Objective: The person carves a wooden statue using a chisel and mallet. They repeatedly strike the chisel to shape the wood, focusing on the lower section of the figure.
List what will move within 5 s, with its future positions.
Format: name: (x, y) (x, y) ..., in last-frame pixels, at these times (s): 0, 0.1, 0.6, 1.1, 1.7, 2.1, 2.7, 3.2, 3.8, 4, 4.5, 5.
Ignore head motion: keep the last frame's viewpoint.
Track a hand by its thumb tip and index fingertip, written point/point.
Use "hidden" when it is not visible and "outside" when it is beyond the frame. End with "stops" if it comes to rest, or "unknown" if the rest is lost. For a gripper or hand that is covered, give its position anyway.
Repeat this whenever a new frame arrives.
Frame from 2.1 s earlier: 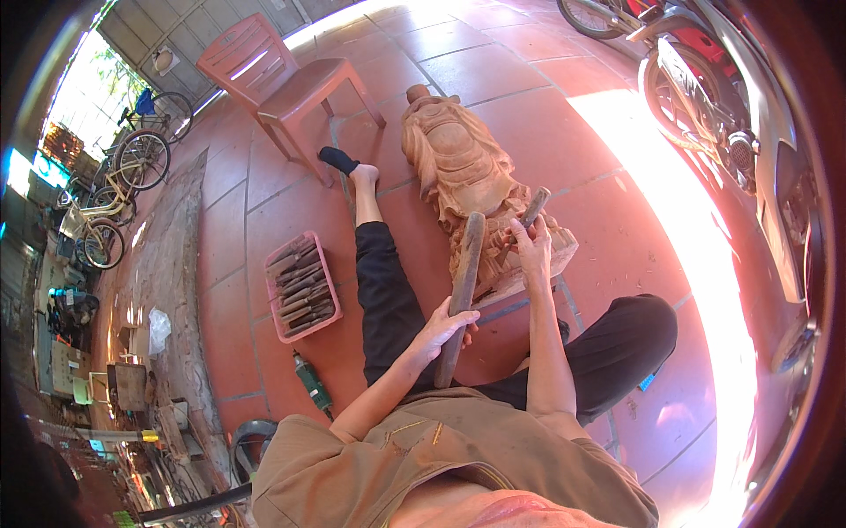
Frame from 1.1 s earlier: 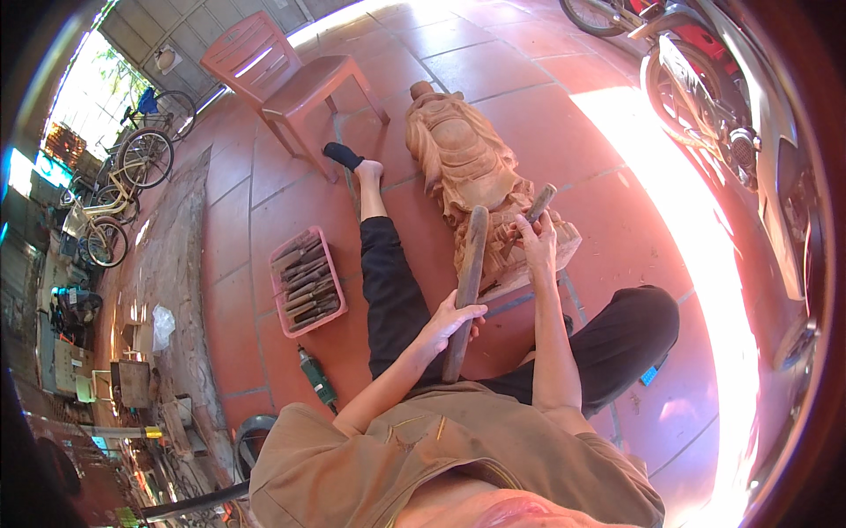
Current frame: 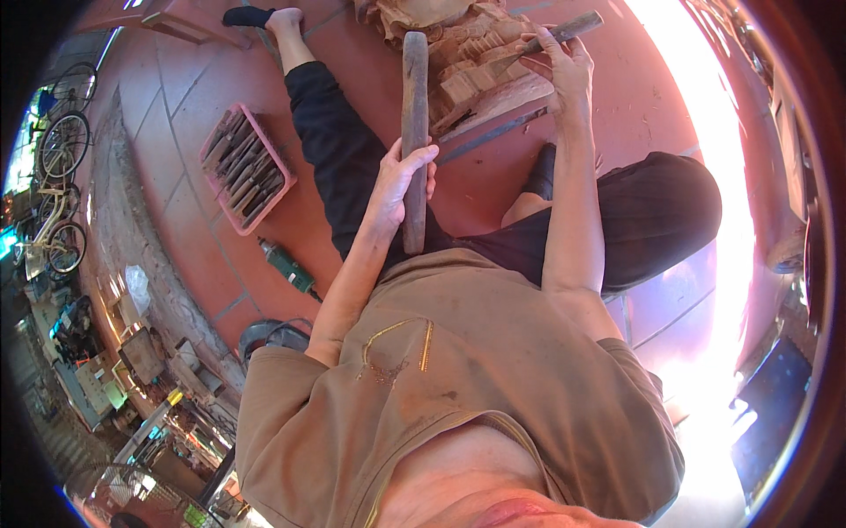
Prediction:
wood-handled carving chisel: (542, 40) (539, 39) (521, 33) (511, 42) (475, 50) (468, 46) (482, 40) (484, 37) (491, 42) (491, 39) (477, 39) (478, 38)
left hand: (435, 148)/(429, 142) (436, 148)/(431, 143) (434, 149)/(432, 144) (405, 153)/(427, 148) stops
right hand: (539, 29)/(539, 27) (534, 28)/(533, 25) (507, 32)/(509, 26) (493, 41)/(498, 33) (455, 56)/(471, 40) (451, 58)/(462, 42) (465, 54)/(475, 33) (467, 46)/(474, 27) (475, 55)/(490, 46) (471, 47)/(483, 36) (461, 46)/(466, 40) (462, 47)/(469, 36)

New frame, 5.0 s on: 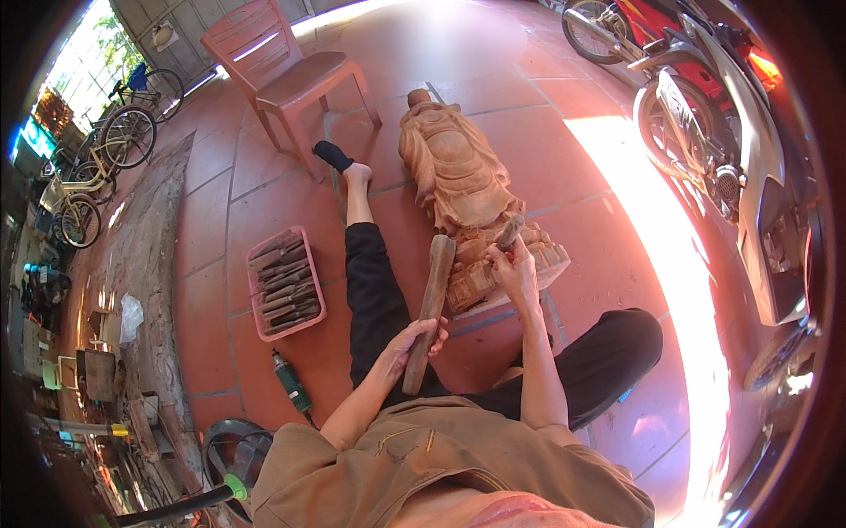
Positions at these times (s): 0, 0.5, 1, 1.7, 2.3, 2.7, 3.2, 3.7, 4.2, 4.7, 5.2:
long wooden mallet: (430, 313) (430, 314) (428, 313) (429, 313) (429, 313) (429, 313) (431, 313) (416, 278) (428, 285) stops
wood-handled carving chisel: (502, 242) (503, 242) (507, 241) (523, 240) (522, 246) (518, 243) (498, 246) (480, 249) stops
left hand: (432, 321)/(443, 321) (432, 321)/(444, 322) (431, 320)/(442, 322) (432, 321)/(443, 322) (431, 320)/(443, 323) (431, 321)/(444, 323) (446, 325)/(441, 320) (437, 312)/(419, 294) stops
right hand: (491, 247)/(497, 239) (490, 246)/(496, 240) (494, 246)/(498, 238) (511, 241)/(514, 236) (513, 251)/(518, 249) (506, 243)/(510, 238) (484, 256)/(489, 240) (471, 263)/(474, 246) (470, 266)/(471, 249) (470, 266)/(470, 248) (477, 264)/(474, 246)

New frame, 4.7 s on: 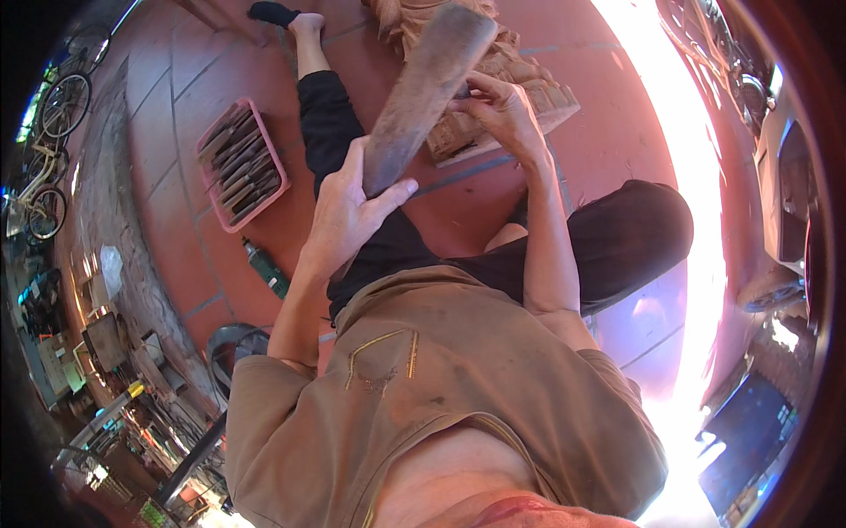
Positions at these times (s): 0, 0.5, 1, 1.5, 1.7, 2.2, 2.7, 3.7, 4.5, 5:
long wooden mallet: (397, 139) (399, 133) (381, 132) (368, 134) (385, 134) (366, 132) (373, 135) (372, 95) (411, 30) (405, 24)
wood-handled carving chisel: (463, 91) (468, 89) (465, 87) (480, 88) (475, 89) (465, 92) (515, 79) (485, 74) (475, 74) (479, 69)
left hand: (410, 183)/(385, 152) (413, 174)/(385, 145) (405, 165)/(379, 142) (407, 171)/(373, 137) (420, 178)/(386, 140) (409, 171)/(375, 136) (400, 176)/(381, 158) (412, 110)/(385, 75) outside (545, 3)/outside
right hand: (452, 104)/(450, 83) (461, 101)/(456, 80) (461, 102)/(458, 82) (473, 103)/(469, 81) (470, 109)/(465, 85) (469, 111)/(461, 88) (500, 86)/(502, 71) (470, 80)/(474, 70) (460, 80)/(467, 74) (461, 75)/(471, 72)

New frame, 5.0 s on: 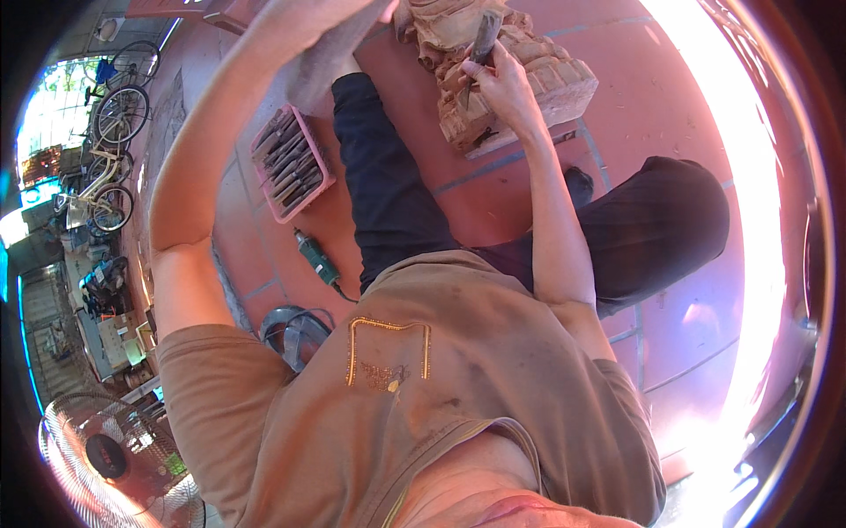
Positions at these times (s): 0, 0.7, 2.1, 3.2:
long wooden mallet: (340, 37) (405, 36) (321, 41) (340, 53)
left hand: outside (427, 26)/outside (410, 11)/outside (398, 35)/(384, 21)

